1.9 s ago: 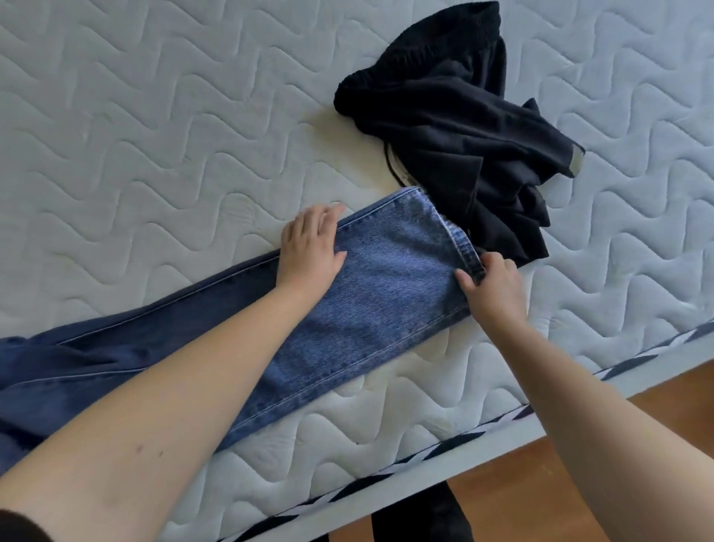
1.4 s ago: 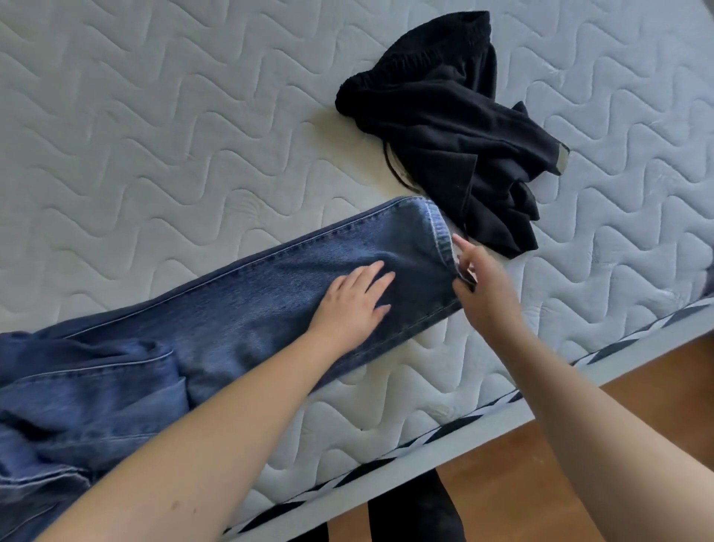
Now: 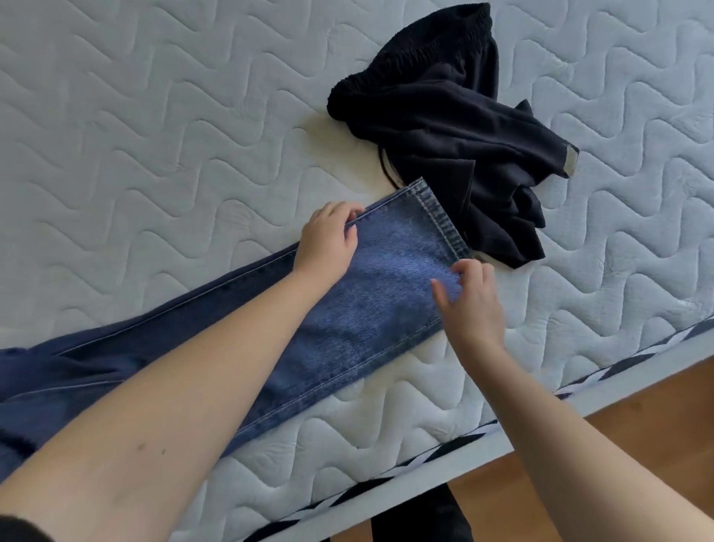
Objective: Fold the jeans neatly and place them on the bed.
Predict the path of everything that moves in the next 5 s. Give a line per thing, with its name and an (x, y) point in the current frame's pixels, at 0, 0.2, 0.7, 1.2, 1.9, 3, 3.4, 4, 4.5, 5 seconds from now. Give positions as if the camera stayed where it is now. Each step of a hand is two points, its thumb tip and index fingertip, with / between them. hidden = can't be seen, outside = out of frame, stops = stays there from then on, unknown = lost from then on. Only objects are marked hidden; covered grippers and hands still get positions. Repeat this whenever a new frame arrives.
blue denim jeans: (296, 358) (257, 369) (257, 369) (277, 343) (230, 353) (289, 348) (313, 344) (292, 331) (289, 360) (228, 394)
left hand: (348, 226)/(358, 210) (262, 278)/(278, 263) (10, 448)/(11, 415) outside outside (392, 203)/(392, 205) (419, 195)/(412, 196) (415, 195)/(422, 178) (400, 202)/(408, 176) (265, 301)/(271, 294)
right hand: (435, 280)/(451, 271) (350, 297)/(363, 281) (123, 433)/(115, 401) outside/(25, 476) (30, 537)/outside (494, 310)/(487, 300) (485, 284)/(487, 286) (475, 287)/(488, 294) (470, 288)/(471, 282) (402, 342)/(416, 335)

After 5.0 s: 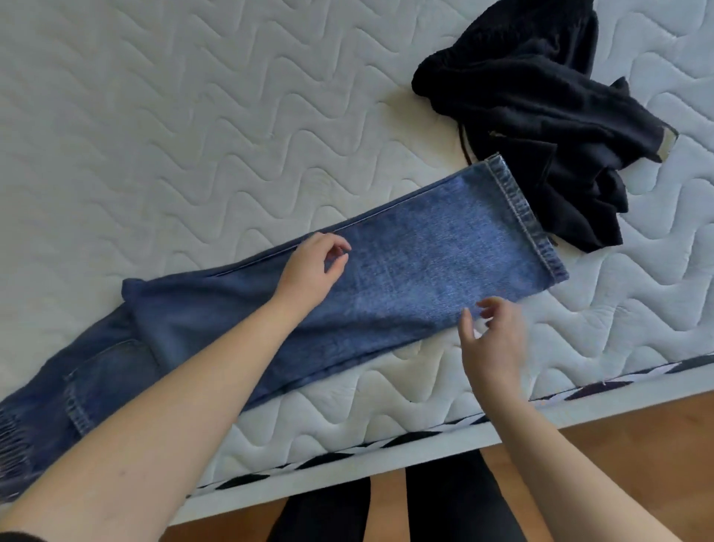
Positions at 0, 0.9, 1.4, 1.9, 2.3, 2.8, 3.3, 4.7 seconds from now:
blue denim jeans: (307, 335) (268, 327) (255, 335) (234, 355) (232, 346) (220, 350) (222, 359) (247, 347)
left hand: (343, 259)/(348, 254) (222, 446)/(231, 423) (189, 365)/(191, 357) (155, 297)/(152, 290) (162, 294)/(142, 282) (150, 323)/(130, 307) (157, 364)/(155, 332) (173, 372)/(167, 340)
right hand: (466, 309)/(479, 304) (348, 368)/(355, 381) (284, 341)/(303, 362) (199, 298)/(201, 279) (214, 283)/(230, 275) (217, 285)/(203, 281) (239, 324)/(213, 302) (279, 280)/(305, 244)

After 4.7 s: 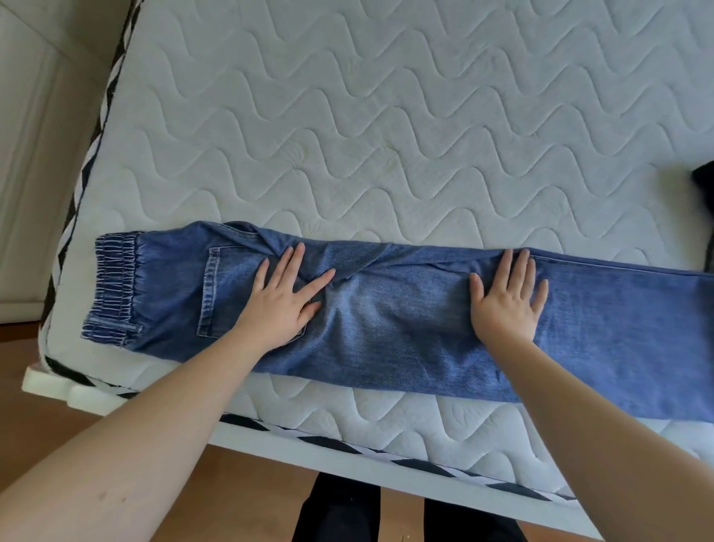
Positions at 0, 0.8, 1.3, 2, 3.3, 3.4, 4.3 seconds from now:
blue denim jeans: (402, 318) (344, 327) (363, 335) (403, 316) (393, 315) (393, 316) (446, 301)
left hand: (318, 302)/(328, 267) (252, 236)/(259, 225) (259, 266)/(261, 237) (323, 295)/(328, 279) (336, 273)/(330, 236) (335, 273)/(330, 235) (538, 323)/(558, 297)
right hand: (477, 275)/(516, 254) (336, 261)/(319, 238) (324, 290)/(322, 255) (462, 279)/(474, 248) (409, 288)/(414, 253) (415, 290)/(422, 254) (680, 352)/(710, 334)

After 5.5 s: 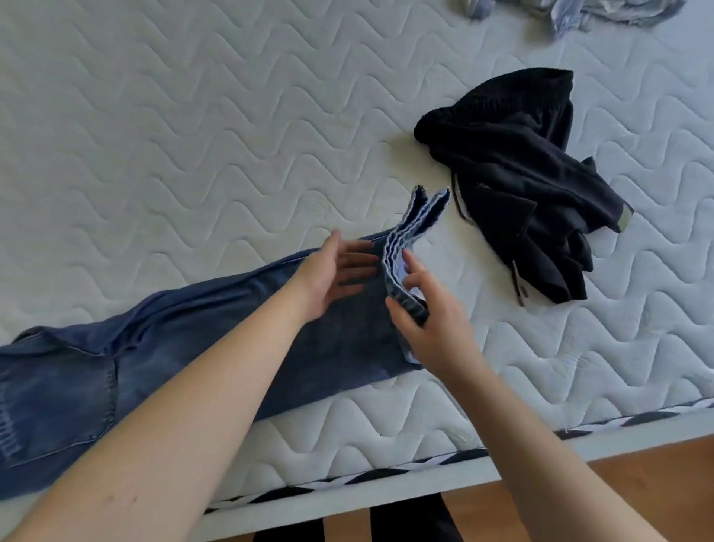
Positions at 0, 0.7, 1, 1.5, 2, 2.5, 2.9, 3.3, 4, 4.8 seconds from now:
blue denim jeans: (234, 330) (145, 392) (114, 397) (124, 382) (126, 385) (127, 384) (135, 381) (139, 382) (130, 386) (143, 385)
left hand: (343, 231)/(377, 253) (171, 287)/(181, 284) (125, 326)/(124, 320) (113, 338)/(100, 329) (131, 328)/(129, 327) (112, 335)/(108, 333) (151, 372)/(140, 380) (137, 389)/(132, 395) (104, 338)/(112, 337) (154, 350)/(123, 317)
right hand: (388, 301)/(394, 286) (182, 386)/(183, 363) (155, 425)/(149, 381) (171, 388)/(186, 348) (156, 316)/(153, 283) (134, 322)/(137, 308) (120, 301)/(131, 310) (119, 317)/(125, 313) (134, 349)/(125, 320) (267, 313)/(279, 273)

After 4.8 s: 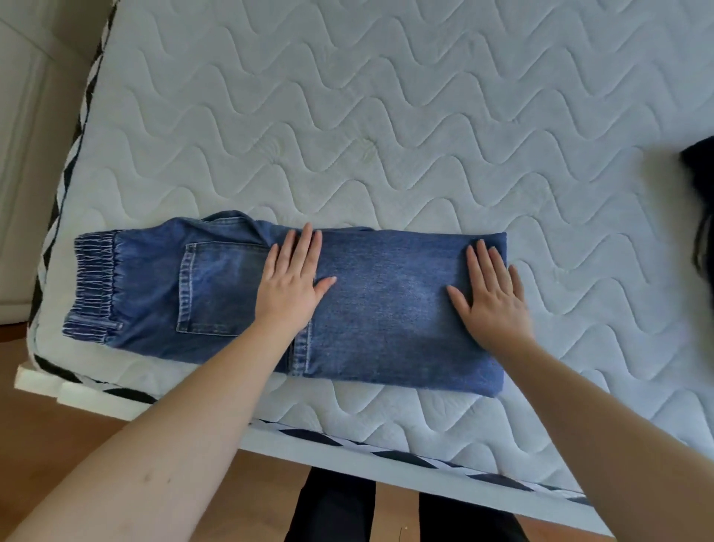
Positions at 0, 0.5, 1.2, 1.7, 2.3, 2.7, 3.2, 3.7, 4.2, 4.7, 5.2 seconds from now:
blue denim jeans: (312, 307) (303, 302) (301, 308) (298, 306) (279, 309) (322, 340) (391, 309) (403, 311) stops
left hand: (330, 277)/(311, 235) (352, 362)/(337, 320) (226, 313)/(216, 277) (100, 287)/(77, 288) (100, 308)/(111, 280) (269, 333)/(285, 294) (483, 324)/(444, 295) (387, 249)/(375, 214) (388, 246)/(373, 245) (388, 241)/(370, 241) (350, 246)/(319, 215)
right hand: (452, 287)/(474, 250) (412, 354)/(424, 315) (306, 267)/(307, 235) (307, 248)/(296, 246) (316, 236)/(302, 245) (383, 222)/(339, 236) (526, 262)/(475, 269) (467, 300)/(493, 272) (476, 302)/(494, 281) (469, 294)/(499, 292) (475, 294)/(505, 297)

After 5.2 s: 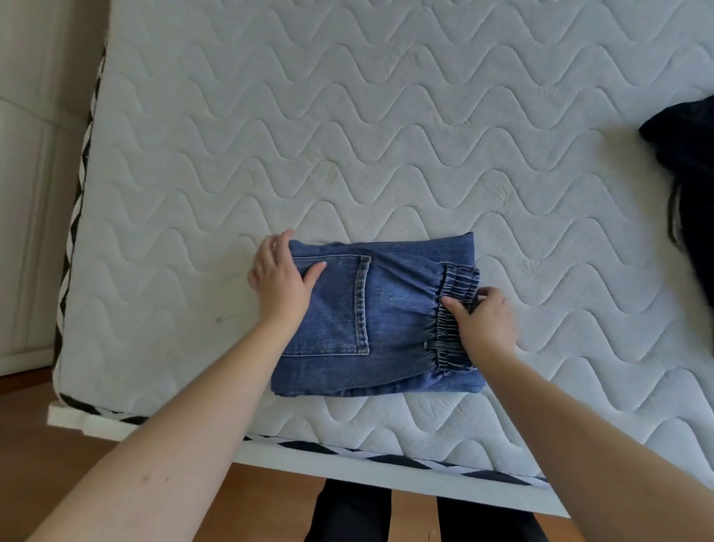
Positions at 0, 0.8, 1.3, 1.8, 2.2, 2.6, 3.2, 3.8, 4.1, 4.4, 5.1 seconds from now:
blue denim jeans: (377, 316) (381, 323) (651, 435) hidden hidden hidden hidden hidden hidden hidden hidden
left hand: (321, 263)/(289, 238) (310, 325)/(294, 299) (448, 407)/(415, 330) outside unknown
right hand: (445, 295)/(479, 294) (454, 306)/(473, 289) outside unknown

